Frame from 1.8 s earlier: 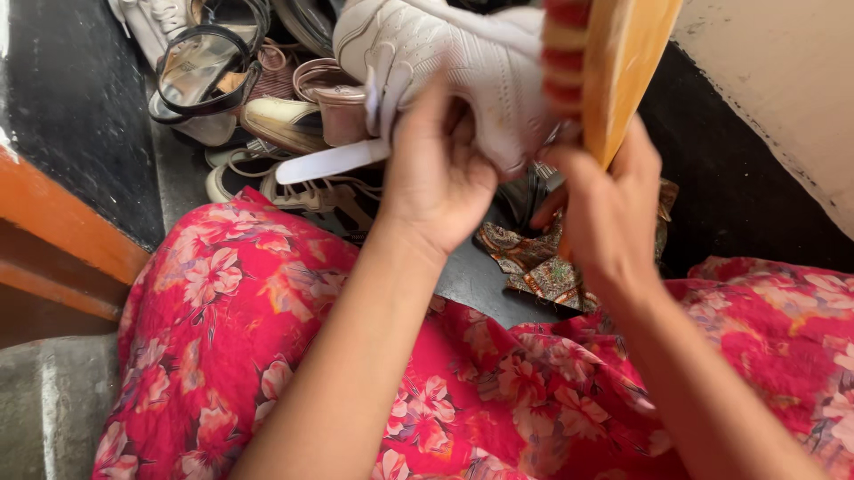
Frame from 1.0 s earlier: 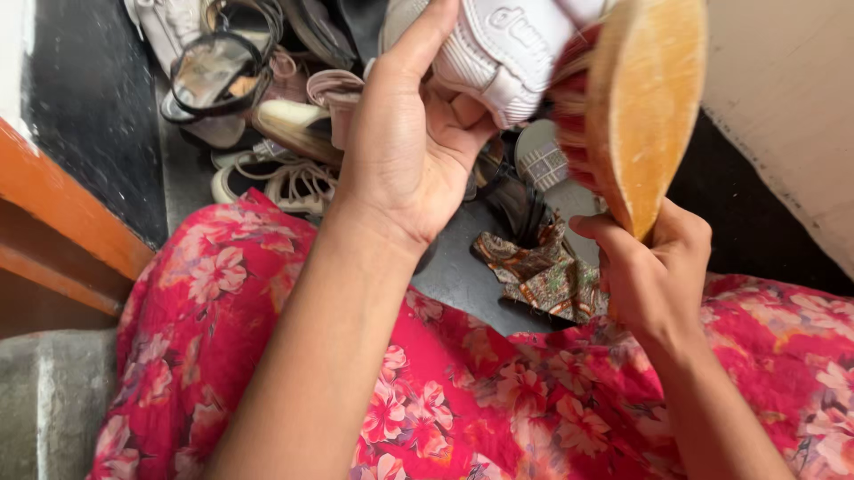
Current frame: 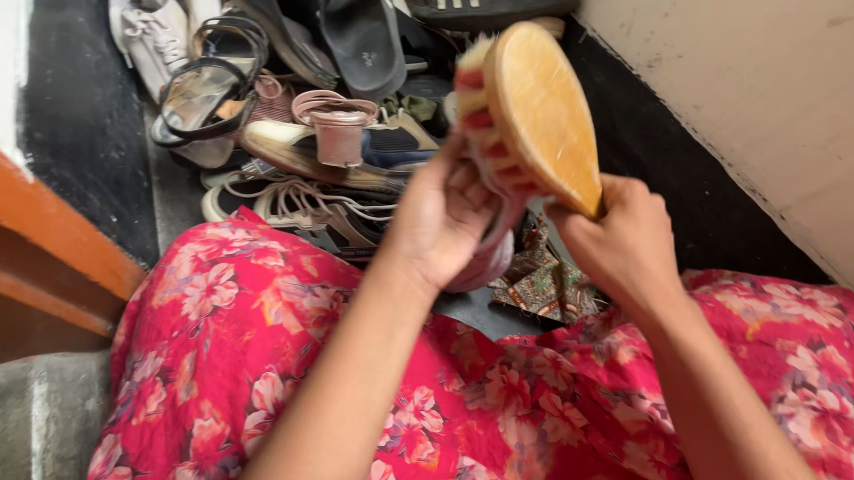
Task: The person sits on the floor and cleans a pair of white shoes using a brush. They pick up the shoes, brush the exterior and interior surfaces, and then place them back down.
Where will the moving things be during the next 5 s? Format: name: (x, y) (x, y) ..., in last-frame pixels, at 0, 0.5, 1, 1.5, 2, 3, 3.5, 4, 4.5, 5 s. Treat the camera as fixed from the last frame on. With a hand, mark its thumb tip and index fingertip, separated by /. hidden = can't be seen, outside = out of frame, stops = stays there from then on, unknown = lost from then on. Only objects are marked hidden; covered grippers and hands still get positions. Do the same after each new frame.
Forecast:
wooden brush with red and cream bristles: (536, 127) (517, 205) (500, 209) (524, 201) (671, 199) (529, 126) (702, 142) (654, 142) (744, 146) (539, 135)
white velcro sneaker: (494, 233) (443, 182) (448, 153) (452, 184) (469, 191) (582, 122) (578, 123) (553, 142) (578, 117) (436, 49)
left hand: (453, 127)/(482, 129) (363, 141)/(391, 142) (386, 144)/(407, 150) (368, 147)/(383, 153) (378, 149)/(396, 155) (478, 151)/(505, 147) (495, 87)/(535, 102) (510, 95)/(539, 91) (590, 128)/(602, 116) (500, 176)/(497, 162)
right hand: (560, 206)/(569, 199) (537, 268)/(563, 277) (521, 264)/(539, 265) (549, 261)/(555, 261) (626, 207)/(617, 215) (535, 233)/(541, 210) (658, 198)/(644, 207) (610, 211)/(603, 204) (676, 202)/(672, 209) (571, 239)/(573, 229)

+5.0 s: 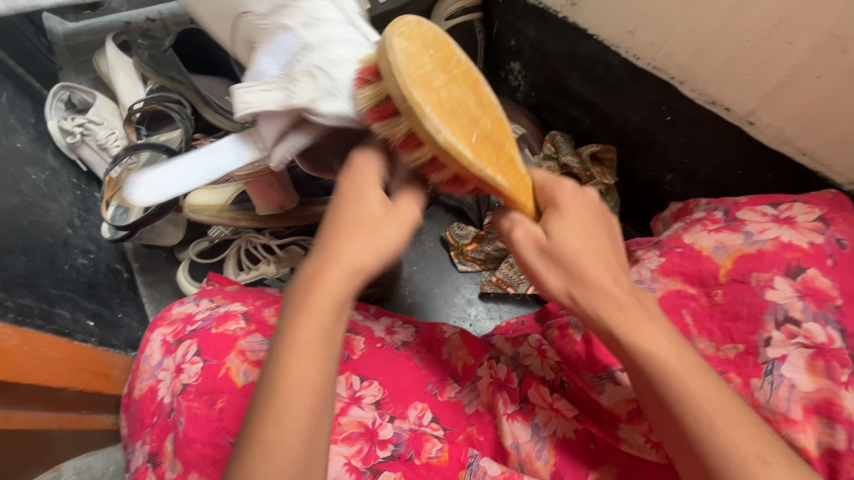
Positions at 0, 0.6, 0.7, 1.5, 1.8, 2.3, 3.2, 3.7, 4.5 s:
wooden brush with red and cream bristles: (447, 117) (521, 131) (538, 126) (585, 110) (572, 113) (563, 65) (517, 119) (424, 92) (440, 104)
white velcro sneaker: (304, 67) (491, 232) (491, 234) (483, 212) (484, 187) (431, 139) (383, 110) (464, 36) (381, 128)
left hand: (420, 173)/(415, 158) (460, 312)/(455, 287) (486, 309)/(461, 261) (492, 275)/(475, 218) (400, 171)/(482, 169) (481, 107)/(523, 105) (366, 92)/(447, 75) (345, 84)/(407, 47) (369, 138)/(423, 109)
right hand: (512, 215)/(515, 200) (533, 193)/(542, 204) (534, 195)/(540, 211) (564, 166)/(569, 193) (562, 176)/(568, 196) (592, 94)/(589, 157) (553, 156)/(515, 243) (473, 180)/(460, 202) (478, 183)/(471, 202)

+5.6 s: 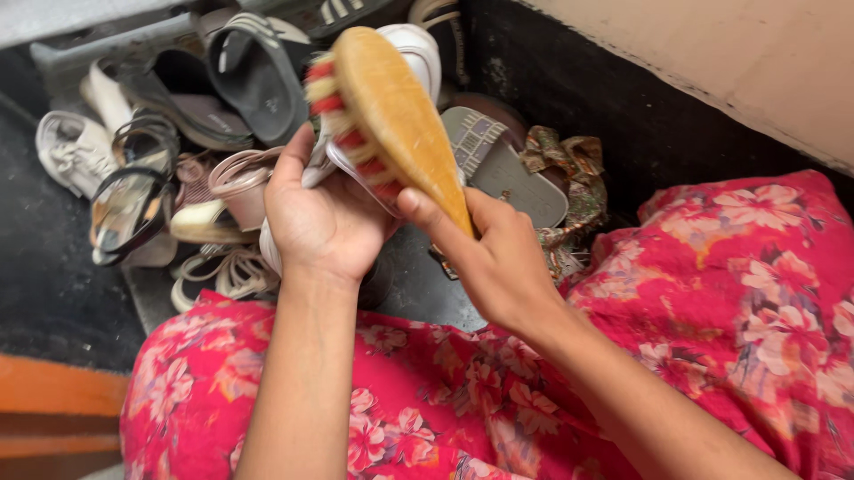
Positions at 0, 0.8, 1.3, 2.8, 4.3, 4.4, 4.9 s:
wooden brush with red and cream bristles: (390, 131) (497, 79) (474, 87) (589, 95) (230, 46) (230, 34) (265, 24)
white velcro sneaker: (360, 140) (346, 157) (293, 166) (445, 125) (411, 97) stops
white velcro sneaker: hidden hidden hidden hidden outside outside (181, 17)
left hand: (310, 141)/(356, 111) (399, 125)/(424, 105) (399, 174)/(417, 194) (385, 57)/(433, 61) (95, 71)/(83, 68) (128, 34)/(108, 26) (202, 7)/outside
right hand: (416, 201)/(434, 235) (491, 136)/(504, 172) (484, 141)/(508, 161) (607, 84)/(572, 129) (234, 93)/(260, 128) (230, 78)/(251, 107) (254, 52)/(262, 86)

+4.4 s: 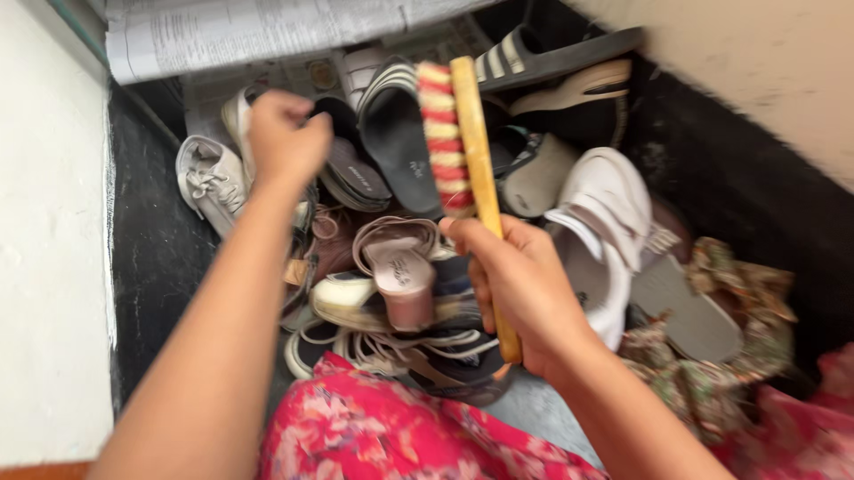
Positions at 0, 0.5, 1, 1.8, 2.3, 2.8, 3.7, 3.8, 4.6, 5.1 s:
wooden brush with red and cream bristles: (464, 173) (480, 143) (495, 166) (531, 139) (607, 170) (748, 214) (671, 211) (755, 199) (773, 173) (783, 195)
white velcro sneaker: (360, 73) (356, 85) (353, 93) (371, 73) (420, 99) (600, 303) (618, 318) (627, 313) (624, 309) (647, 311)
left hand: (318, 113)/(303, 104) (368, 67)/(350, 56) (366, 108)/(340, 109) (382, 146)/(366, 145) (411, 68)/(411, 88) (664, 289)/(672, 276) (563, 246)/(587, 259) (561, 224)/(599, 235) (484, 281)/(577, 231) (498, 289)/(606, 233)
right hand: (454, 223)/(463, 251) (467, 176)/(463, 211) (480, 194)/(478, 223) (522, 187)/(523, 216) (596, 213)/(597, 253) (691, 257)/(701, 282) (649, 301)/(646, 283) (717, 264)/(708, 274) (675, 264)/(731, 247) (748, 235)/(745, 262)

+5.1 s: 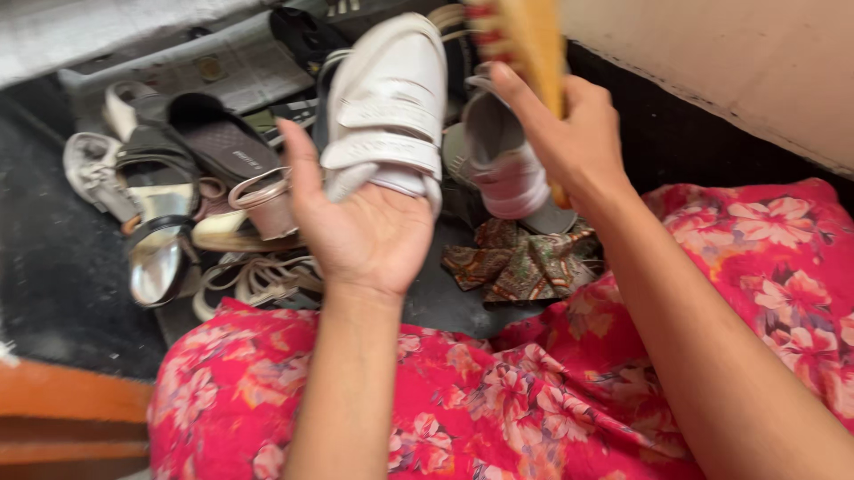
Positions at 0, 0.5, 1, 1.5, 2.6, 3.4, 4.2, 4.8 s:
wooden brush with red and cream bristles: (531, 53) (466, 63) (406, 69) (401, 68) (405, 52) (240, 164) (320, 52) (426, 61)
white velcro sneaker: (387, 120) (361, 140) (301, 149) (274, 134) (305, 146) (328, 101) (385, 68) (355, 92)
left hand: (277, 128)/(371, 82) (301, 117)/(319, 64) (314, 80)/(342, 21) (398, 159)/(404, 142) (423, 156)/(426, 157) (402, 179)/(391, 152) (224, 41)/(342, 28) (258, 60)/(342, 37)
right hand: (510, 88)/(531, 122) (449, 106)/(458, 143) (427, 126)/(437, 139) (473, 112)/(475, 137) (469, 104)/(471, 150) (366, 229)/(407, 228) (402, 132)/(411, 149) (437, 121)/(455, 149)

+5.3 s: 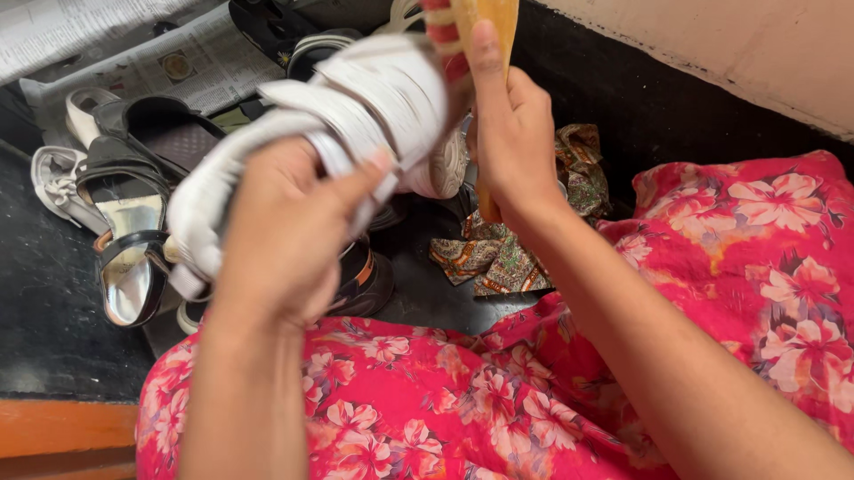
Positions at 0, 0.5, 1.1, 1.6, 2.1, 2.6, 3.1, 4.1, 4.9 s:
wooden brush with red and cream bristles: (478, 40) (310, 95) (480, 61) (440, 43) (446, 45) (298, 100) (369, 108) (302, 173) (397, 216)
white velcro sneaker: (327, 140) (187, 60) (322, 123) (327, 136) (310, 99) (250, 140) (280, 97) (190, 46) (194, 93)
left hand: (382, 157)/(388, 118) (109, 13)/outside (365, 131)/(401, 136) (352, 145)/(373, 100) (347, 152)/(340, 88) (187, 109)/(236, 78) (200, 88)/(240, 54) (38, 68)/(45, 26) (139, 152)/(163, 120)
right hand: (490, 42)/(459, 97) (359, 186)/(326, 193) (494, 55)/(474, 131) (434, 68)/(438, 96) (466, 75)/(464, 155) (354, 162)/(375, 184) (407, 158)/(423, 219) (344, 260)/(359, 253) (394, 177)/(408, 224)

